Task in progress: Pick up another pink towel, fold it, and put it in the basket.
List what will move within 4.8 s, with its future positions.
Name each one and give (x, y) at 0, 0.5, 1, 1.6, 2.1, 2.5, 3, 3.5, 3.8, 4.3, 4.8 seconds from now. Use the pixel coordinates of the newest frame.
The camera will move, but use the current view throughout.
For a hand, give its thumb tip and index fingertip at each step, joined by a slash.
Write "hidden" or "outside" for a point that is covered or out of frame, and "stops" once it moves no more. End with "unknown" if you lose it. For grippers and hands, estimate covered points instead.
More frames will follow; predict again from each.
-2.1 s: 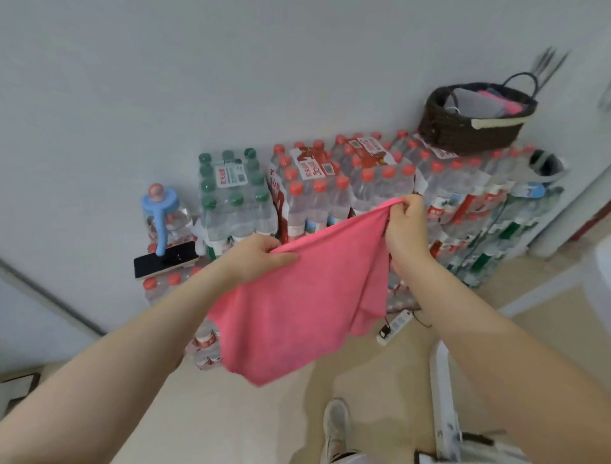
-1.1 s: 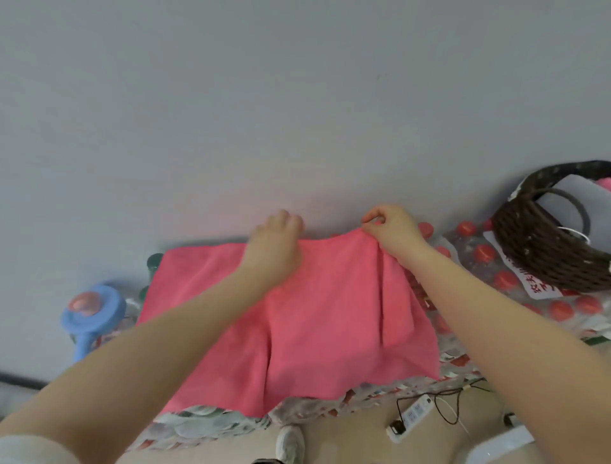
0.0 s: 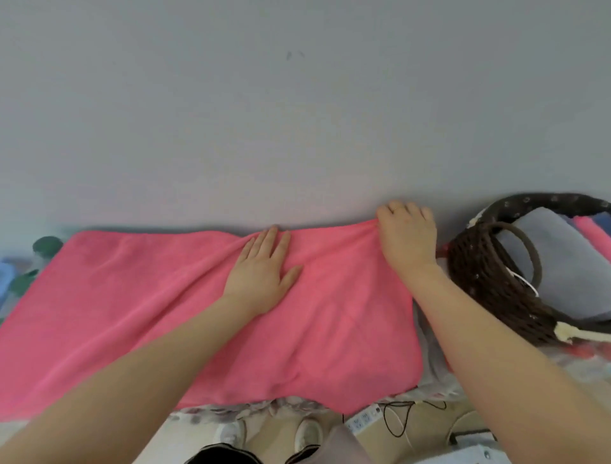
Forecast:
pink towel: (220, 316) (227, 329) (196, 340) (158, 327) (161, 346) (208, 359) (287, 335) (295, 338) (297, 341) (290, 349) (279, 357)
left hand: (299, 264)/(288, 226) (106, 285)/(112, 263) (16, 349)/outside outside outside (156, 343)/(138, 341) (329, 385)/(323, 363) (339, 377)/(338, 366) (341, 382)/(336, 386) (349, 381)/(348, 388) (343, 395)/(339, 412)
right hand: (385, 228)/(384, 228) (151, 238)/(141, 244) (56, 252)/(59, 253) (22, 268)/(11, 225) (94, 279)/(95, 264) (298, 306)/(291, 294) (390, 373)/(394, 387) (375, 376)/(379, 384) (382, 377)/(387, 389) (390, 379)/(394, 403) (358, 390)/(355, 365)

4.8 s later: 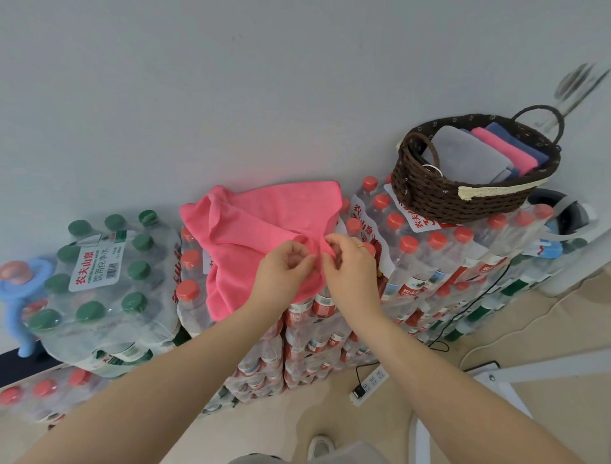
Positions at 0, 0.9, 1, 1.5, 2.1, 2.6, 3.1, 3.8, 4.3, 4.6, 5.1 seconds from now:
pink towel: (267, 239) (255, 240) (250, 240) (267, 276) (183, 322) (195, 388) (226, 298) (262, 247) (250, 241) (247, 242) (243, 247)
left hand: (317, 256)/(314, 262) (298, 259)/(300, 263) (298, 250)/(300, 255) (203, 194)/(205, 211) outside (69, 296)/(59, 293) (134, 241)/(136, 242) (176, 190)/(181, 189) (173, 248)/(179, 250) (175, 283)/(179, 294) (168, 303)/(183, 308)
right hand: (327, 252)/(322, 239) (298, 270)/(294, 253) (300, 263)/(300, 236) (338, 278)/(325, 268) (363, 272)/(360, 246) (339, 294)/(329, 299) (319, 222)/(312, 221) (304, 164)/(301, 166) (325, 219)/(323, 212) (326, 271)/(333, 264) (309, 293)/(318, 262)

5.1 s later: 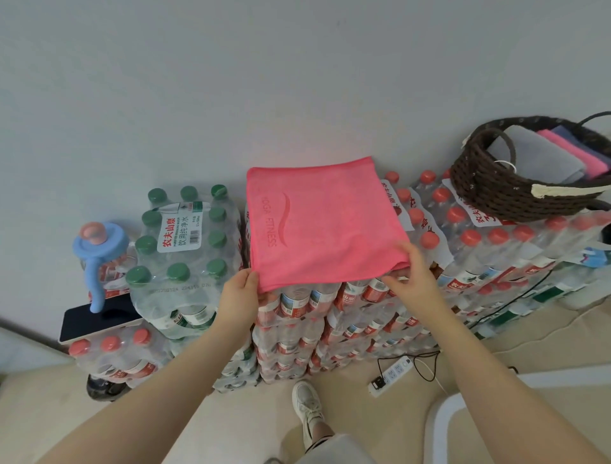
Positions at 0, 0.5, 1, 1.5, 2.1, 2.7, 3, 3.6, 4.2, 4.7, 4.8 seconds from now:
pink towel: (323, 225) (327, 229) (333, 222) (330, 200) (328, 210) (329, 204) (326, 203) (337, 199) (352, 195) (317, 206) (316, 205)
left hand: (251, 270)/(265, 276) (252, 278)/(260, 275) (265, 264)/(274, 240) (259, 172)/(270, 182) (260, 176)/(254, 191) (296, 190)/(297, 190) (326, 198)/(305, 176) (332, 182)/(321, 177) (383, 218)/(369, 182) (303, 192)/(281, 174) (300, 194)/(280, 173)
right hand: (381, 274)/(390, 245) (428, 278)/(417, 268) (432, 238)/(429, 233) (401, 159)/(395, 172) (387, 172)/(390, 178) (348, 166)/(346, 153) (336, 196)/(336, 178) (386, 182)/(390, 182) (387, 163)/(382, 157) (325, 184)/(333, 175) (321, 190)/(328, 177)

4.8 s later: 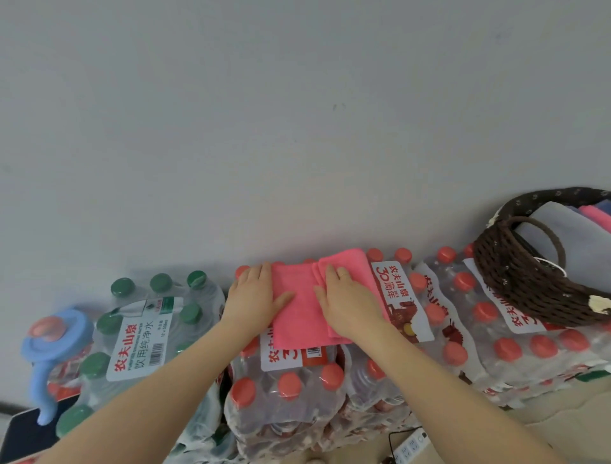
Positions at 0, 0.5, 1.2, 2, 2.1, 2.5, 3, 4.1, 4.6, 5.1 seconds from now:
pink towel: (310, 301) (322, 303) (357, 297) (363, 298) (364, 299) (370, 292) (566, 222) (539, 245) (559, 250) (560, 258)
left hand: (292, 289)/(269, 258) (296, 286)/(287, 285) (355, 275)/(368, 276) (336, 305)/(363, 263) (337, 281)/(367, 257) (358, 268)/(354, 264) (522, 224)/(525, 197) (525, 241)/(550, 213) (557, 246)/(577, 211) (547, 264)/(610, 218)
right hand: (316, 286)/(327, 263) (327, 296)/(328, 258) (363, 281)/(373, 270) (381, 296)/(376, 290) (382, 292)/(377, 288) (362, 340)/(393, 294) outside/(604, 239) (557, 277)/(532, 281) (578, 254)/(597, 246) (581, 261)/outside

